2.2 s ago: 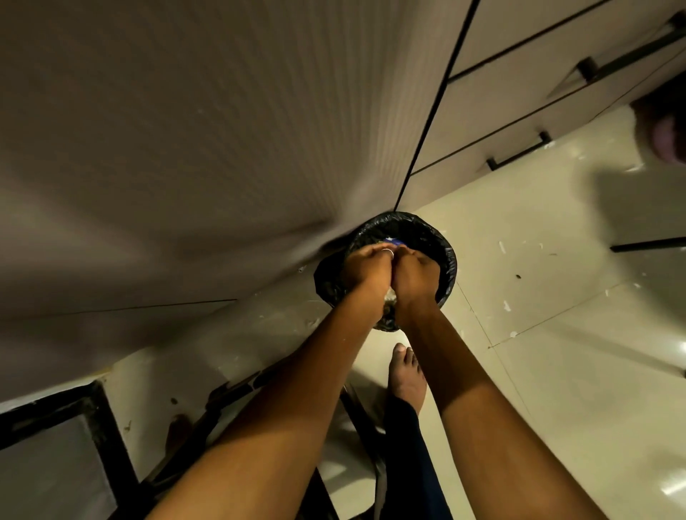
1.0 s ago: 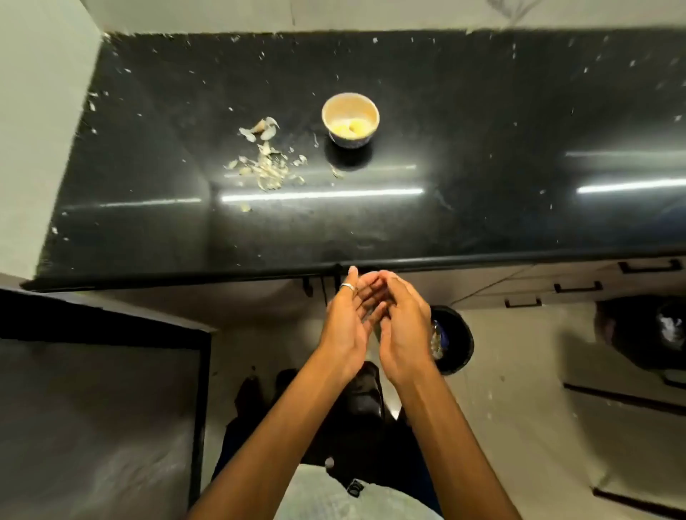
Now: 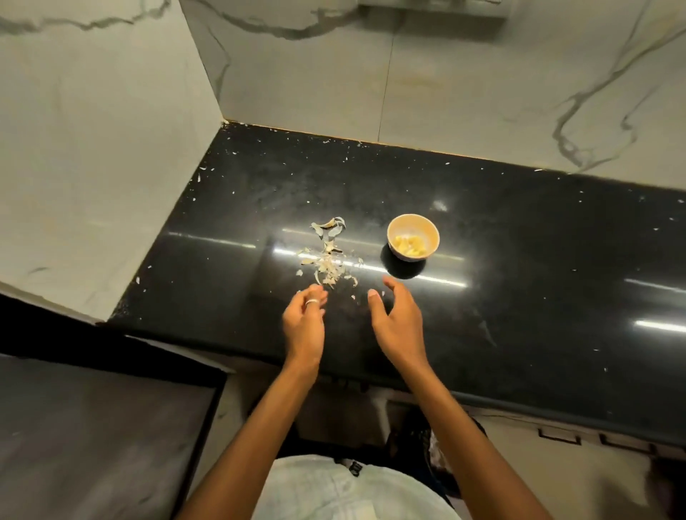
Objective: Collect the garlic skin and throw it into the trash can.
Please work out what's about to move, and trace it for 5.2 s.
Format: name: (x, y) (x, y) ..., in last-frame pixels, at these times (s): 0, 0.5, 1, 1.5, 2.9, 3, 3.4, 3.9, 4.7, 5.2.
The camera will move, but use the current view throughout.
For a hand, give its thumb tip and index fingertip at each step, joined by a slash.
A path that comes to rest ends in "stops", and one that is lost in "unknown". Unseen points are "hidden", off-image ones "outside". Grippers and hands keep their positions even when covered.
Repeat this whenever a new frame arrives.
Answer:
pile of garlic skins: (328, 261) (328, 261) (328, 261) (328, 261) (322, 238) (321, 238) (325, 241) (325, 241) (316, 233) (315, 230)
left hand: (315, 289)/(325, 286) (323, 286)/(312, 257) (280, 264)/(277, 238) (292, 251)/(298, 238) (306, 247)/(314, 231) (306, 244)/(316, 229) (294, 233)/(295, 213) (293, 220)/(301, 211) (290, 218)/(292, 208) (291, 218)/(293, 207)
right hand: (372, 291)/(383, 276) (343, 281)/(369, 257) (346, 305)/(360, 277) (332, 266)/(344, 242) (337, 234)/(330, 228) (335, 246)/(325, 237) (344, 287)/(363, 262) (319, 248)/(342, 229) (313, 231)/(319, 232) (313, 234)/(323, 235)

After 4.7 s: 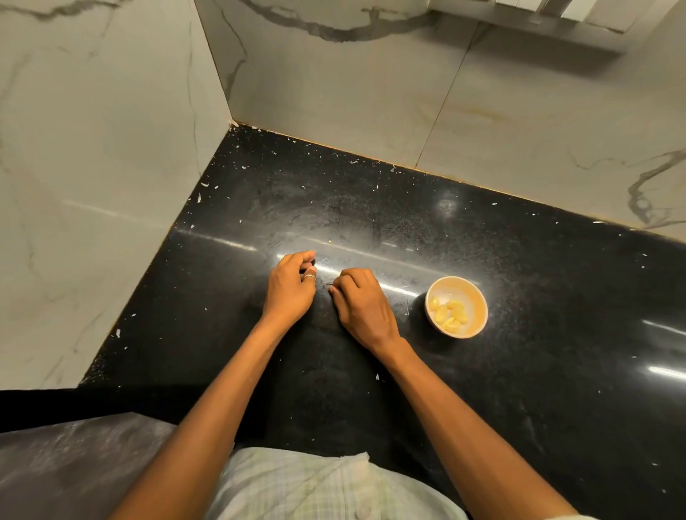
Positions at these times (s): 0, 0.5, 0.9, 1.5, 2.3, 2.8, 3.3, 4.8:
pile of garlic skins: (338, 287) (338, 286) (338, 285) (338, 284) (330, 288) (325, 300) (314, 297) (298, 308)
left hand: (308, 267)/(311, 251) (309, 267)/(311, 251) (311, 267)/(312, 252) (304, 269)/(327, 271) (325, 273)/(352, 266) (329, 270)/(352, 266) (306, 270)/(330, 265) (289, 281)/(313, 275)
right hand: (335, 286)/(341, 287) (334, 290)/(346, 290) (340, 287)/(353, 299) (344, 270)/(357, 291) (317, 271)/(325, 286) (336, 269)/(330, 275) (383, 297)/(377, 288) (379, 329)/(377, 309)

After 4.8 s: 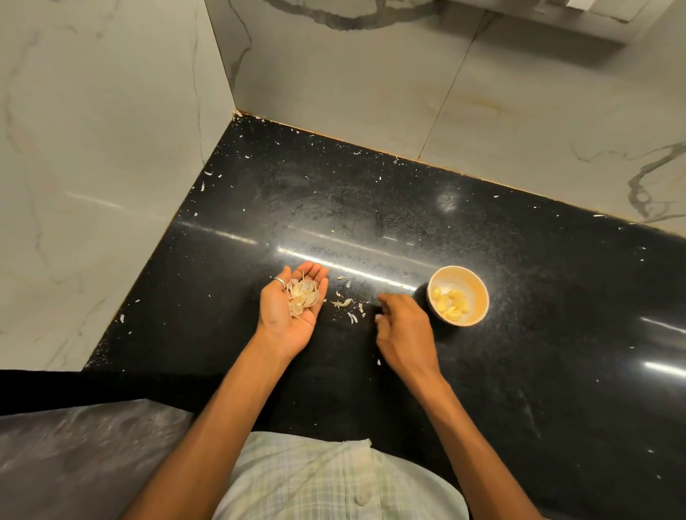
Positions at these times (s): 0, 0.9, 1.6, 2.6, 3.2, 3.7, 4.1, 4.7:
pile of garlic skins: (301, 295) (289, 299) (282, 298) (289, 299) (296, 298) (299, 301) (308, 309) (307, 302)
left hand: (293, 268)/(316, 263) (278, 272)/(301, 266) (272, 272)/(295, 265) (278, 272)/(302, 265) (286, 271)/(310, 266) (289, 274)/(313, 270) (304, 277)/(330, 277) (297, 277)/(322, 274)
right hand: (382, 317)/(380, 298) (366, 320)/(372, 305) (352, 300)/(341, 289) (341, 315)/(337, 303) (357, 324)/(347, 316) (351, 316)/(349, 317) (319, 308)/(312, 307) (356, 283)/(344, 273)

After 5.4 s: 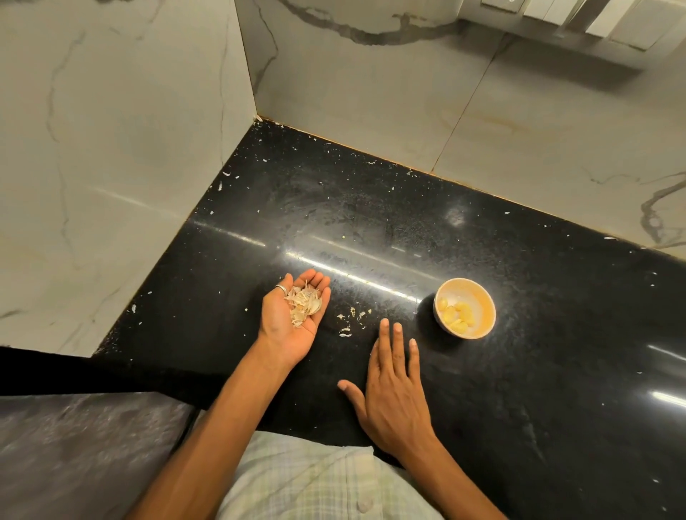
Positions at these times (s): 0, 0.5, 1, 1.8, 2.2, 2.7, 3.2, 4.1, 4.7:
left hand: (295, 275)/(318, 272) (287, 271)/(311, 268) (291, 273)/(316, 270) (291, 272)/(316, 269) (289, 273)/(314, 268) (289, 273)/(313, 269) (289, 273)/(314, 269) (307, 277)/(330, 279) (309, 279)/(329, 279)
right hand: (342, 377)/(381, 339) (348, 331)/(369, 287) (343, 329)/(355, 305) (353, 308)/(347, 296) (337, 316)/(330, 306) (350, 326)/(343, 325) (345, 315)/(338, 318) (328, 300)/(308, 297) (328, 303)/(307, 294)

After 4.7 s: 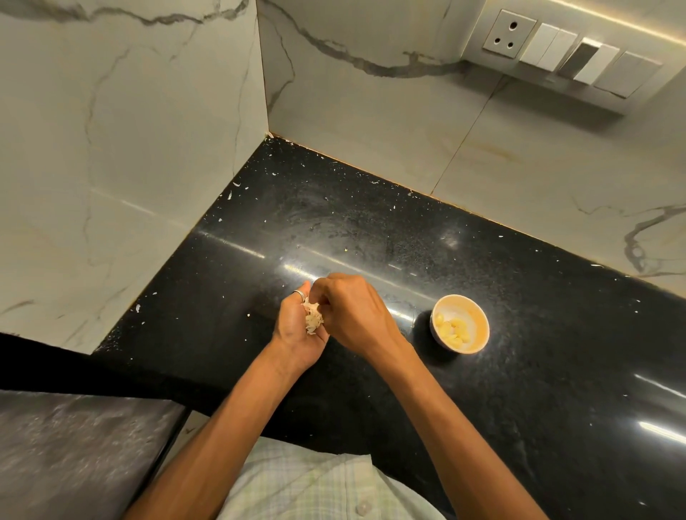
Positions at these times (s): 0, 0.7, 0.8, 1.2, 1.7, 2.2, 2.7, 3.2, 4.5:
pile of garlic skins: (312, 317) (300, 309) (300, 309) (294, 308) (300, 311) (304, 314) (330, 325) (340, 332) hidden
left hand: (312, 288)/(332, 289) (293, 284)/(316, 281) (292, 283)/(316, 280) (285, 282)/(310, 278) (291, 284)/(316, 280) (297, 289)/(321, 286) (325, 297)/(354, 300) (339, 301)/(372, 309) outside
right hand: (331, 311)/(311, 302) (364, 340)/(372, 328) (348, 348)/(366, 323) (357, 332)/(360, 318) (348, 326)/(350, 326) (360, 312)/(363, 328) (338, 319)/(335, 315) (360, 306)/(360, 312) outside

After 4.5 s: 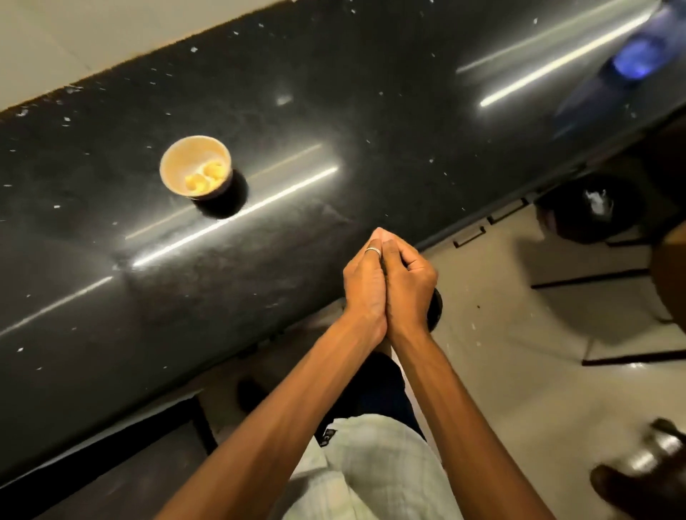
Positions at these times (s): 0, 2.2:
left hand: (385, 244)/(404, 247) (431, 281)/(432, 286)
right hand: (382, 242)/(369, 247) (432, 285)/(423, 287)

